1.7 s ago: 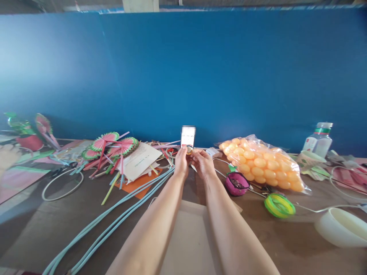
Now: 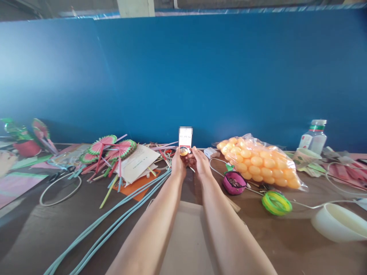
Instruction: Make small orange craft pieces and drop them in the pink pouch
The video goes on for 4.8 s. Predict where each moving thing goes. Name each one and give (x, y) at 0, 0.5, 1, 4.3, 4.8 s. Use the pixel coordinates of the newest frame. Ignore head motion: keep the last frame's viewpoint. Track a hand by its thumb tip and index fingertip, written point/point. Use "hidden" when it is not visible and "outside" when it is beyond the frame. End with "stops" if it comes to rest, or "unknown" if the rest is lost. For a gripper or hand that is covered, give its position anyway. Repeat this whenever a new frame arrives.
small orange ball with metal ring: (184, 151) (175, 154) (175, 155) hidden hidden
wooden-handled hammer: (217, 191) (194, 169) (206, 176) stops
left hand: (179, 146)/(185, 149) (169, 151)/(175, 153) (169, 153)/(175, 155) unknown
right hand: (191, 148)/(190, 152) (194, 171)/(195, 167) (189, 157)/(186, 151) stops

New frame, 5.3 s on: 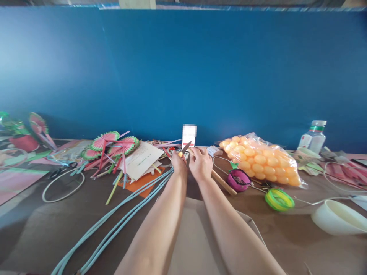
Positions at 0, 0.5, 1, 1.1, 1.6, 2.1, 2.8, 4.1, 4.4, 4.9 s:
small orange ball with metal ring: (180, 154) (180, 153) (189, 150) (191, 150) (192, 152) (192, 151) (194, 150) stops
wooden-handled hammer: (213, 173) (218, 180) (218, 185) stops
left hand: (174, 150)/(179, 152) (174, 149)/(180, 151) (186, 147)/(191, 147) (187, 146)/(192, 147) (189, 146)/(194, 147) (189, 145)/(192, 147) (193, 143)/(194, 143) (192, 142)/(196, 146) stops
right hand: (194, 156)/(190, 149) (194, 167)/(192, 165) (196, 147)/(192, 149) (196, 147)/(192, 150) (194, 149)/(192, 150) (194, 147)/(190, 151) (197, 146)/(191, 148) (197, 146)/(198, 147) stops

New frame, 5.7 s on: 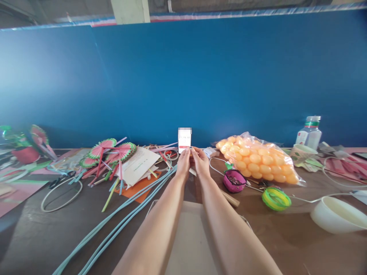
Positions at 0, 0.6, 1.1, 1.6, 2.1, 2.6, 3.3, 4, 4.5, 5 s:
right hand: (192, 148)/(191, 148) (191, 150)/(189, 152) (191, 150)/(189, 153) (191, 150)/(189, 153) (191, 150)/(189, 152) (191, 150)/(191, 153) (217, 154)/(215, 154) (236, 171)/(235, 171) (238, 180)/(231, 180) (226, 162)/(226, 161)

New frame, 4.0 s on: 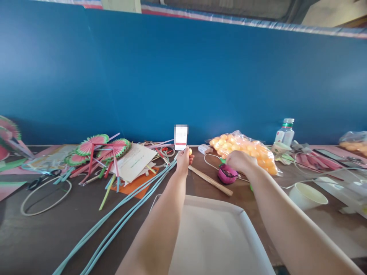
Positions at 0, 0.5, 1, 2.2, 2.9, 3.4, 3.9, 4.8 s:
left hand: (188, 145)/(191, 151) (188, 145)/(190, 151) (188, 146)/(191, 151) (182, 144)/(185, 147) (190, 146)/(184, 141) (189, 143)/(187, 144) stops
right hand: (230, 165)/(228, 165) (231, 173)/(225, 173) (222, 157)/(221, 156) (189, 149)/(189, 148) (194, 149)/(193, 147) (194, 149)/(194, 147) (193, 146)/(194, 146) (194, 146)/(195, 148)

